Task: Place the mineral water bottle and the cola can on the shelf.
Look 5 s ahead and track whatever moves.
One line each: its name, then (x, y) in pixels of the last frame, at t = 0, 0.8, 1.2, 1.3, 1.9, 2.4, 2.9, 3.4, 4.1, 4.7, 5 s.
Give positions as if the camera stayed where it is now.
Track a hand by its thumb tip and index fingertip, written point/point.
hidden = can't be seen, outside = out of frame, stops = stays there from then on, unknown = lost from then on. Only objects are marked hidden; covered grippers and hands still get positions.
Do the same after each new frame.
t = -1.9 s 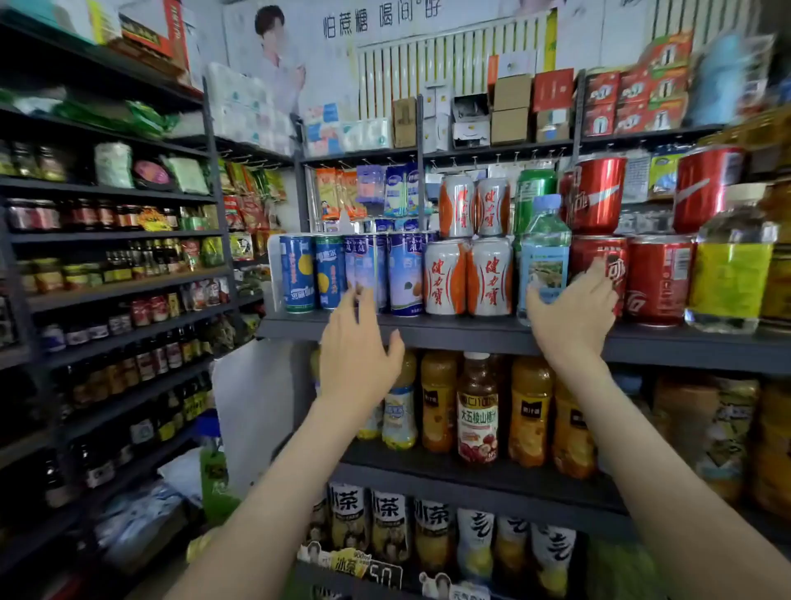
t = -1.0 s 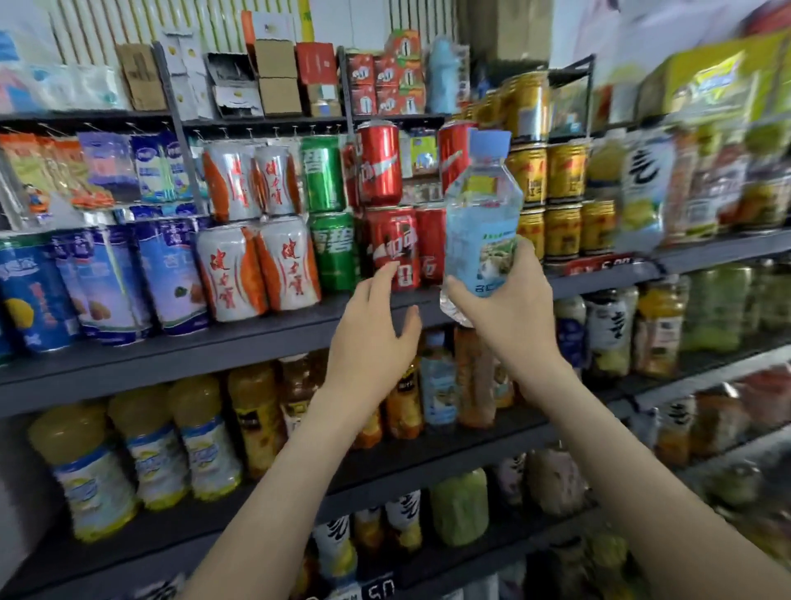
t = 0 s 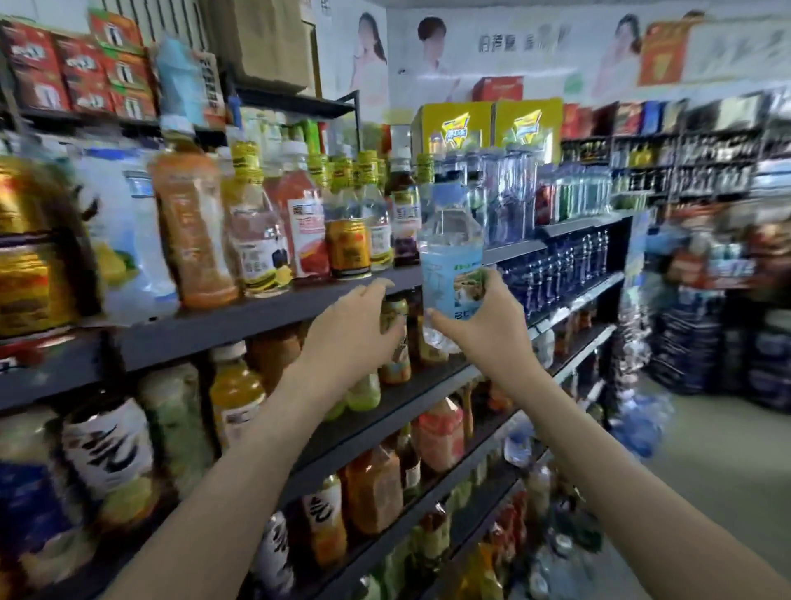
blue-label mineral water bottle: (450, 270) (647, 213) (617, 196) (611, 193) (558, 193) (550, 193) (553, 192) hidden hidden hidden hidden
red cola can: hidden (585, 197) (555, 199) (545, 200) (563, 204) (562, 212) (558, 221) (556, 245) (314, 323) hidden hidden
left hand: (404, 309)/(394, 273) (601, 227)/(588, 208) (564, 207)/(544, 185) (557, 208)/(531, 193) (578, 206)/(558, 197) (577, 213)/(558, 203) (572, 223)/(552, 214) (573, 259)/(552, 239) (346, 430)/(276, 423) unknown
right hand: (427, 308)/(458, 272) (629, 230)/(642, 218) (605, 212)/(613, 202) (600, 208)/(607, 198) (553, 209)/(555, 195) (541, 210)/(548, 201) (549, 212)/(546, 198) (576, 244)/(548, 234) (352, 312)/(292, 258) unknown

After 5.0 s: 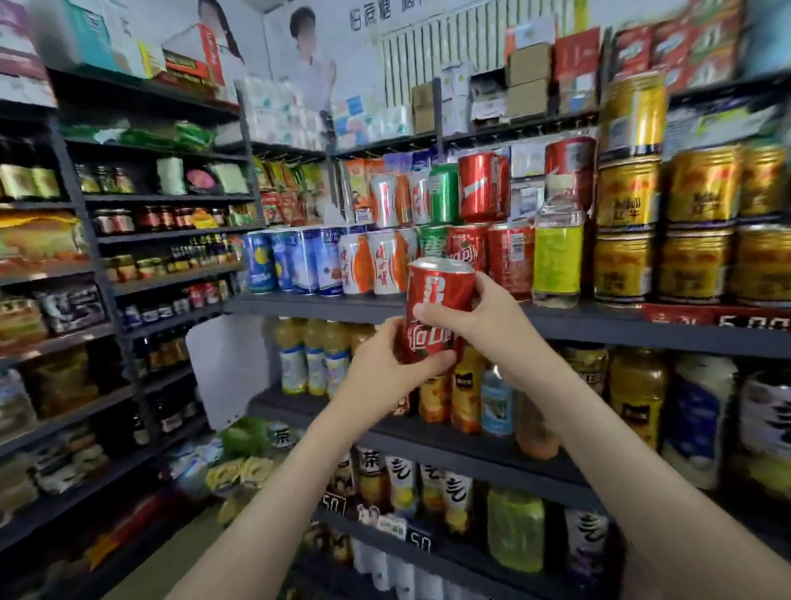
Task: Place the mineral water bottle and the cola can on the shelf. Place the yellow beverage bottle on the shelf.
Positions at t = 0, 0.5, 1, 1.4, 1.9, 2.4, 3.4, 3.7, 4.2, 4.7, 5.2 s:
red cola can: (438, 310) (427, 268) (478, 178) (470, 172) (464, 182) (483, 172) (591, 247) (559, 263) (511, 256) (527, 257) hidden
yellow-label clear bottle: (557, 245) (557, 245) (557, 245) (557, 245) (557, 245) (557, 245) (497, 232) (440, 239) (465, 273) (666, 312) hidden
left hand: (454, 354)/(429, 325) (439, 302)/(413, 268) (414, 244)/(412, 213) (439, 220)/(435, 201) (464, 210)/(454, 197) (473, 205)/(452, 179) (519, 220)/(483, 181) (454, 232)/(433, 196) (469, 266)/(465, 233) (680, 303)/(677, 213) unknown
right hand: (412, 309)/(434, 275) (406, 276)/(442, 241) (450, 180)/(477, 159) (443, 172)/(468, 158) (442, 185)/(463, 181) (460, 172)/(482, 159) (565, 241)/(612, 213) (535, 258)/(578, 240) (487, 250)/(508, 241) (614, 327)/(665, 298) unknown

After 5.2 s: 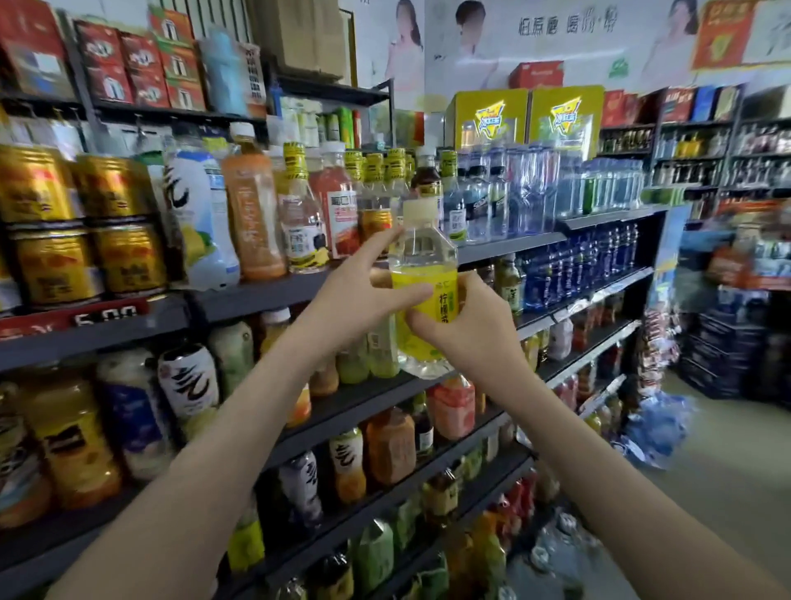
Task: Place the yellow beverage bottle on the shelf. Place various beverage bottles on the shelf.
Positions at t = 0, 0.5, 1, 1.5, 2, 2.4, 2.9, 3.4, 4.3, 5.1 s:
yellow-label clear bottle: (424, 291) (566, 249) (677, 232) (705, 220) (693, 192) (655, 189) (634, 206) (647, 197) (633, 188) hidden
left hand: (440, 281)/(412, 220) (523, 247)/(512, 243) (628, 236)/(612, 227) (669, 223)/(655, 213) (671, 198)/(673, 182) (652, 193)/(648, 173) (644, 206)/(642, 185) (640, 198)/(642, 180) (642, 196)/(648, 173) (650, 245)/(639, 241)
right hand: (404, 307)/(436, 296) (560, 253)/(575, 251) (675, 234)/(686, 234) (705, 221)/(709, 222) (692, 194)/(695, 193) (661, 186)/(658, 188) (646, 192)/(637, 191) (657, 190)/(646, 182) (645, 192)/(639, 186) (655, 233)/(650, 233)

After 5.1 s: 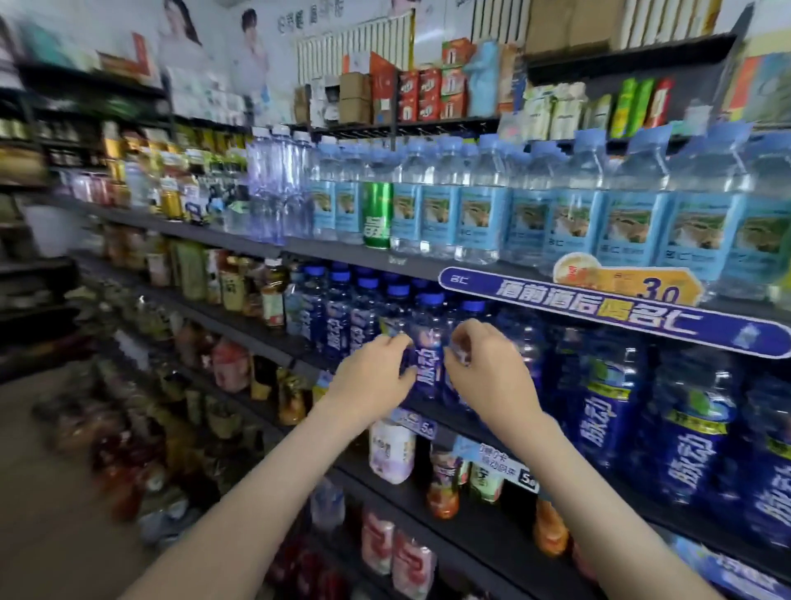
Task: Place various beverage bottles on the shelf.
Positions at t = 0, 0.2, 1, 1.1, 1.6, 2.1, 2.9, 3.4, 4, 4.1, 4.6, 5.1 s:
blue-and-white lemon sparkling water bottle: hidden hidden hidden hidden (133, 183) (133, 183) (133, 183) (134, 183) (62, 193) (66, 211) (76, 249) (82, 269)
left hand: (415, 360)/(412, 337) (274, 341)/(276, 322) (209, 259)/(213, 246) (185, 257)/(190, 246) (12, 251)/(14, 248) (6, 229)/(9, 223) (86, 200)/(95, 193) (94, 201)/(102, 197) (59, 221)/(70, 206) (61, 234)/(74, 222) (63, 258)/(81, 251) (83, 272)/(91, 273)
right hand: (447, 344)/(454, 339) (302, 321)/(314, 314) (211, 246)/(220, 234) (193, 250)/(200, 241) (41, 239)/(46, 236) (43, 213)/(52, 204) (106, 194)/(114, 186) (127, 192)/(138, 191) (52, 210)/(64, 201) (55, 225)/(68, 215) (70, 255)/(83, 248) (77, 272)/(93, 270)

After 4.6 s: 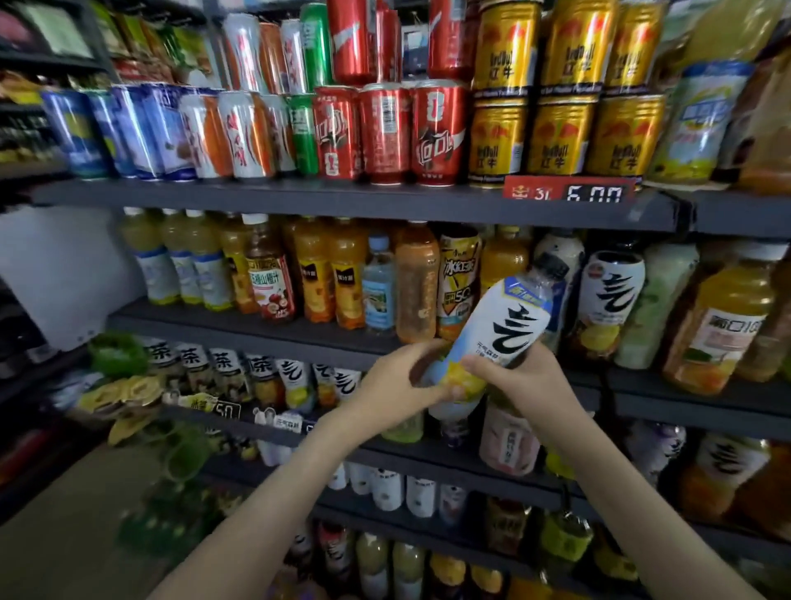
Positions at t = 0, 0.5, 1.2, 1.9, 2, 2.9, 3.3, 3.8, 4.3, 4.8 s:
blue-and-white lemon sparkling water bottle: (497, 340) (458, 387) (357, 439) (341, 426) (339, 425) (388, 442) (381, 427) (361, 425) (411, 452) (455, 468)
large green tea bottle: (404, 427) (404, 427) (404, 427) (404, 427) (404, 427) (404, 427) (404, 427) (404, 427) (395, 396) (399, 393)
left hand: (464, 383)/(451, 337) (369, 376)/(373, 371) (294, 446)/(296, 437) (281, 427)/(290, 414) (284, 425)/(293, 411) (356, 399)/(335, 382) (364, 399)/(346, 375) (339, 402)/(325, 382) (385, 425)/(374, 391) (420, 400)/(382, 364)
right hand: (464, 363)/(475, 328) (433, 397)/(460, 374) (340, 461)/(359, 434) (322, 438)/(356, 417) (321, 436)/(352, 415) (364, 449)/(389, 433) (359, 436)/(387, 420) (342, 436)/(367, 420) (386, 457)/(422, 442) (428, 477)/(462, 464)

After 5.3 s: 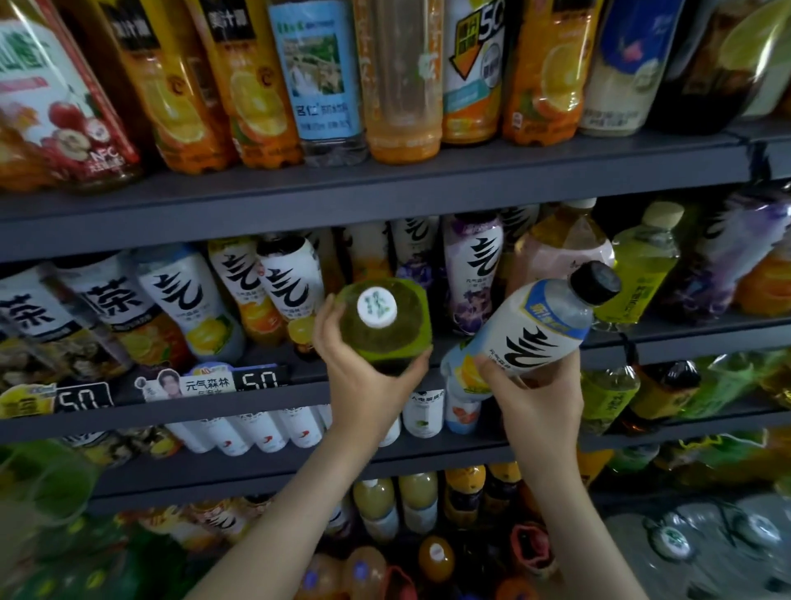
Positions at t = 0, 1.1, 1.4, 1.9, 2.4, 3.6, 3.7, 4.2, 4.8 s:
blue-and-white lemon sparkling water bottle: (528, 333) (395, 342) (323, 365) (344, 357) (336, 353) (261, 305) (262, 298) (247, 290) (203, 303)
white-label dark soda bottle: (294, 291) (264, 291) (280, 291) (285, 288) (237, 292) stops
large green tea bottle: (384, 324) (378, 285) stops
white-label orange soda bottle: (246, 287) (246, 287) (246, 287) (246, 287) (238, 281) (62, 365) (56, 356) (96, 360) (277, 368)
left hand: (426, 348)/(347, 297) (280, 329)/(251, 298) (303, 339)/(269, 311) (311, 329)/(290, 310) (268, 308)/(216, 284) (136, 383)/(94, 359) (128, 383)/(93, 352) (162, 388)/(118, 362) (283, 415)/(288, 347)
right hand: (479, 361)/(528, 321) (358, 375)/(406, 326) (293, 398)/(336, 349) (311, 388)/(359, 341) (305, 381)/(349, 340) (245, 332)/(289, 292) (245, 323)/(293, 287) (244, 316)/(285, 281) (259, 402)/(282, 358)

